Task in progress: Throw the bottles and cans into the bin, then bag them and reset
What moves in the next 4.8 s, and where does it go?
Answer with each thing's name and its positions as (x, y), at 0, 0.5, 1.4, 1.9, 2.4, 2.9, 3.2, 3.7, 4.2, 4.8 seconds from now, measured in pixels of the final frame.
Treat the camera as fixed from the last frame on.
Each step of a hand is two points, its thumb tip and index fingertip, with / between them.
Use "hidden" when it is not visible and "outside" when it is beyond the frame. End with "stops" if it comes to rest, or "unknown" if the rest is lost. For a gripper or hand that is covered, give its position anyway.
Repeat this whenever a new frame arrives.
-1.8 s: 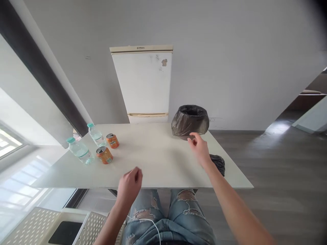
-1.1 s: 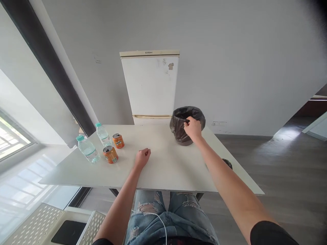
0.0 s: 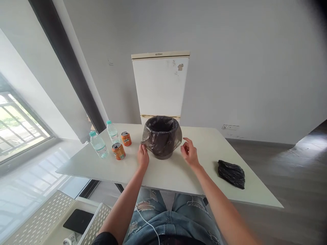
clear water bottle with teal cap: (99, 145) (99, 145) (102, 144) (137, 106) (169, 130) (165, 129) stops
clear water bottle with teal cap: (113, 133) (113, 133) (113, 133) (113, 133) (113, 133) (113, 133) (113, 133) (113, 114) (161, 116) (157, 125)
left hand: (145, 146)/(147, 150) (96, 139)/(88, 138) (101, 135)/(96, 137) (129, 97)/(126, 101) (168, 131)/(170, 127) (140, 105)/(138, 105) (114, 119)/(107, 115) (106, 106)/(102, 102) (161, 107)/(161, 103) (157, 130)/(158, 124)
right hand: (181, 148)/(181, 139) (178, 157)/(176, 158) stops

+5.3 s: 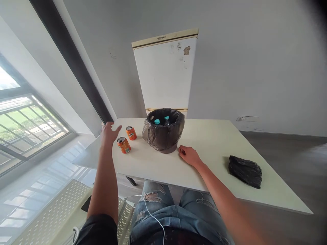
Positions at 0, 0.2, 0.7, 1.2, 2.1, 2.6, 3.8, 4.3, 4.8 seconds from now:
orange drink can: (124, 145) (124, 145) (141, 108) hidden hidden hidden hidden hidden hidden
orange drink can: (131, 133) (131, 133) (131, 133) (131, 133) (133, 134) (135, 100) hidden hidden hidden
left hand: (120, 125)/(114, 124) (129, 141)/(124, 136) (145, 108)/(138, 101) unknown
right hand: (182, 153)/(180, 153) (183, 153)/(181, 153) (183, 153)/(181, 154) (182, 153)/(181, 154) (183, 153)/(181, 153) (182, 153)/(181, 154) (189, 138)/(197, 148) unknown

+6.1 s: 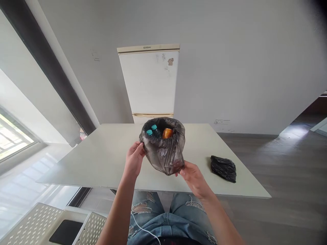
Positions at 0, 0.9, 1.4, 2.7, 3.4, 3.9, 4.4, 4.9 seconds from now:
black trash bag (original liner): (163, 145) (168, 140) (162, 126) (161, 131) (159, 130) stops
left hand: (143, 143)/(142, 145) (137, 120)/(138, 120) (124, 106)/(122, 111) (135, 129)/(146, 121) (150, 108)/(153, 111) (158, 115)/(158, 113) (162, 123)/(165, 122) (156, 116)/(157, 111)
right hand: (181, 171)/(175, 167) (188, 132)/(192, 124) (200, 110)/(193, 117) (186, 125)/(180, 110) (179, 111)/(177, 113) (164, 107)/(164, 114) (158, 119)/(153, 120) (162, 120)/(164, 117)

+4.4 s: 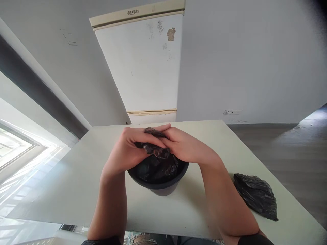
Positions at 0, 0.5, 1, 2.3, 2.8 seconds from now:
black trash bag (original liner): (158, 160) (155, 157) (155, 158) (152, 157) (155, 158)
left hand: (161, 148)/(165, 148) (150, 132)/(151, 124) (150, 131)/(151, 124) (144, 126)/(143, 141) (140, 120)/(140, 126)
right hand: (153, 142)/(144, 143) (159, 144)/(164, 137) (165, 146)/(166, 142) (159, 136)/(157, 143) (172, 152)/(180, 159)

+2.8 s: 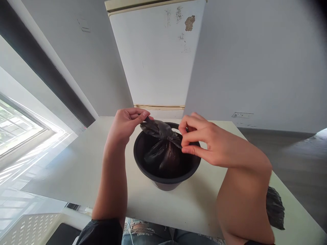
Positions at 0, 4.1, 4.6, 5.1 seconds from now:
black trash bag (original liner): (164, 152) (269, 207) (250, 194) (253, 202)
black trash bag (spare liner): (275, 208) outside (184, 197) (183, 185)
left hand: (151, 112)/(150, 118) outside (163, 226)/(167, 226) (153, 208)/(162, 181)
right hand: (184, 147)/(191, 155) outside/(302, 195) (305, 198)/(314, 202) outside

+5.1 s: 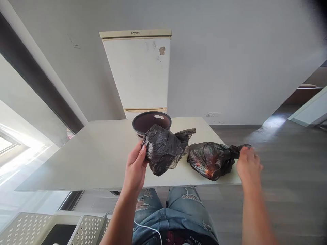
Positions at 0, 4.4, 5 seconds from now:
black trash bag (spare liner): (165, 149) (153, 148) (157, 141)
left hand: (145, 146)/(149, 138) (137, 191)/(132, 171) (124, 187)/(110, 167)

